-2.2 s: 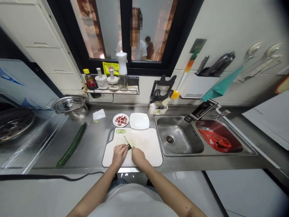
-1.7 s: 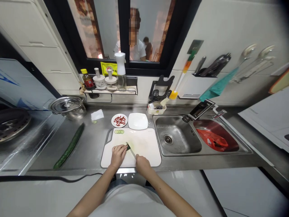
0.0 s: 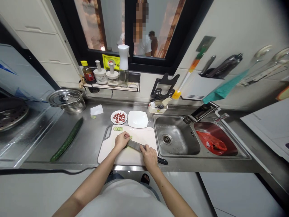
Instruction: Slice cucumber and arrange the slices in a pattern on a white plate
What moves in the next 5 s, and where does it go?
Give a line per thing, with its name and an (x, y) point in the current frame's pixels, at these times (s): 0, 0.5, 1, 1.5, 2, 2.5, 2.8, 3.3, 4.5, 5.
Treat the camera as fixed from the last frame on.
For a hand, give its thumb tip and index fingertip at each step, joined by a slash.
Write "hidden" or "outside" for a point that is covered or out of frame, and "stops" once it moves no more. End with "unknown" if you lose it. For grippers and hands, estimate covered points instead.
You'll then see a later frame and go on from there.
black-handled kitchen knife: (141, 148) (141, 147) (141, 147) (141, 147) (143, 147) (138, 147) (136, 148) (131, 149) (132, 154) (130, 149)
thin cucumber slice: (131, 137) (123, 129) stops
left hand: (130, 137)/(129, 137) (121, 129)/(121, 129) (121, 131)/(122, 128) (121, 130)/(122, 128) (119, 134)/(119, 132) (118, 141)/(119, 140) (122, 145)/(123, 143) (124, 146)/(126, 144) stops
right hand: (144, 151)/(140, 146) (146, 152)/(142, 146) (146, 152)/(142, 147) (146, 153)/(142, 147) (146, 150)/(144, 151) (139, 149)/(137, 151) (137, 150)/(136, 151) (135, 153)/(133, 152) (137, 160)/(134, 157) (135, 155)/(131, 153)

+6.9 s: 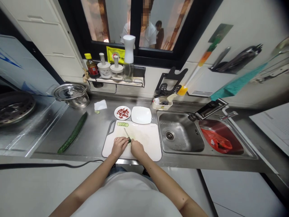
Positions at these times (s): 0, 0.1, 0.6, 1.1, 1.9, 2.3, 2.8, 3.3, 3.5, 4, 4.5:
black-handled kitchen knife: (130, 139) (131, 140) (131, 140) (131, 141) (130, 139) (132, 142) (130, 139) (130, 138) (131, 139) (134, 145) (134, 146)
right hand: (134, 145)/(131, 142) (135, 147)/(132, 144) (134, 147)/(132, 143) (135, 147)/(133, 145) (133, 144)/(131, 142) (137, 150)/(134, 147) (134, 144)/(131, 142) (133, 143)/(131, 141) (134, 145)/(132, 142) (139, 152)/(135, 148) (139, 154)/(136, 149)

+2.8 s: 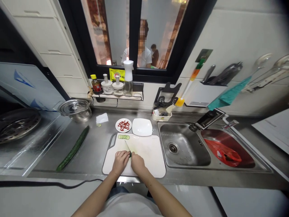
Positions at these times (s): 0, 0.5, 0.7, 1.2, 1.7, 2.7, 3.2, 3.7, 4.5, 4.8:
black-handled kitchen knife: (131, 153) (131, 152) (131, 153) (135, 159) (135, 160) (141, 161) (146, 153) (145, 156) (149, 158) (149, 158)
thin cucumber slice: hidden hidden hidden hidden hidden hidden (140, 150) (139, 152) (130, 139) (129, 138)
left hand: (129, 156)/(131, 153) (128, 156)/(130, 154) (128, 156)/(130, 153) (129, 156)/(130, 153) (128, 156)/(130, 153) (128, 156)/(130, 152) (124, 148)/(125, 144) (139, 151)/(138, 150) (131, 138)/(129, 139) (129, 138)/(128, 134)
right hand: (135, 159)/(132, 156) (134, 158)/(132, 155) (135, 159)/(133, 157) (140, 168)/(137, 163) (141, 170)/(137, 164) (145, 165)/(143, 164) (151, 156)/(148, 151) (150, 158)/(145, 151) (154, 161)/(150, 154) (155, 161)/(151, 155)

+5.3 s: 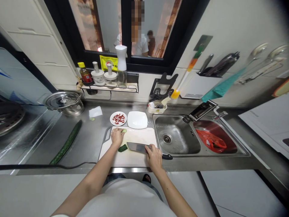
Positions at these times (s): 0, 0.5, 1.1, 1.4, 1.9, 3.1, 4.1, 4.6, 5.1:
black-handled kitchen knife: (144, 149) (144, 147) (143, 145) (140, 145) (132, 149) (132, 155) (129, 150) (128, 147) (128, 148)
left hand: (124, 131)/(123, 130) (121, 133)/(120, 131) (119, 143)/(119, 143) (120, 145)/(121, 144) (123, 147)/(125, 145) stops
right hand: (149, 152)/(145, 146) (149, 152)/(145, 147) (145, 147)/(142, 148) (142, 148)/(140, 150) (135, 152)/(134, 153) (136, 159)/(134, 158) unknown

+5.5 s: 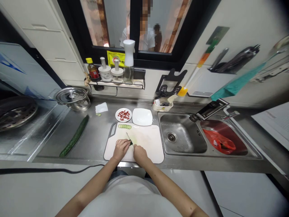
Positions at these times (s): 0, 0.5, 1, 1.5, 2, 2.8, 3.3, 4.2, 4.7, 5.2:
black-handled kitchen knife: (133, 144) (133, 144) (132, 143) (132, 142) (134, 148) (132, 142) (136, 151) (140, 150) (144, 148) (144, 147)
thin cucumber slice: hidden hidden hidden hidden hidden hidden hidden (138, 146) (138, 144) (137, 140)
left hand: (129, 144)/(131, 142) (129, 144)/(131, 142) (129, 144)/(131, 142) (129, 144)/(131, 142) (129, 144)/(131, 142) (129, 144)/(131, 142) (129, 144)/(131, 142) (128, 143)/(128, 140) (135, 140)/(135, 138) (136, 139)/(136, 138)
right hand: (137, 150)/(134, 149) (137, 150)/(135, 149) (136, 149)/(133, 147) (136, 149)/(134, 147) (139, 153)/(136, 152) (136, 147)/(133, 146) (141, 156)/(138, 154) (145, 156)/(143, 154) (146, 150)/(142, 144) (147, 150)/(143, 143)

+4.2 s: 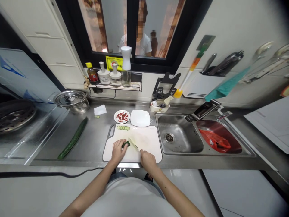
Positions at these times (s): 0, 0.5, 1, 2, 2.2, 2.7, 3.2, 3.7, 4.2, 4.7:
black-handled kitchen knife: (139, 150) (142, 148) (142, 147) (146, 146) (146, 145) (146, 145) (145, 146) (143, 144) (137, 144) (134, 145)
thin cucumber slice: (136, 146) (136, 144) (136, 140) (130, 129) stops
left hand: (126, 144)/(127, 141) (133, 140)/(133, 138) (134, 139)/(134, 139) (127, 128)/(127, 127) (127, 128)/(128, 127) (128, 128)/(128, 128) (126, 130)/(125, 129) (123, 138)/(124, 137) (125, 143)/(126, 142) (127, 144)/(128, 142)
right hand: (144, 156)/(141, 154) (144, 150)/(140, 144) (145, 150)/(141, 144) (151, 150)/(147, 144) (151, 149)/(147, 144) (150, 149)/(146, 143) (150, 150)/(146, 144) (148, 148)/(145, 144) (139, 147)/(138, 146) (136, 148)/(135, 150)

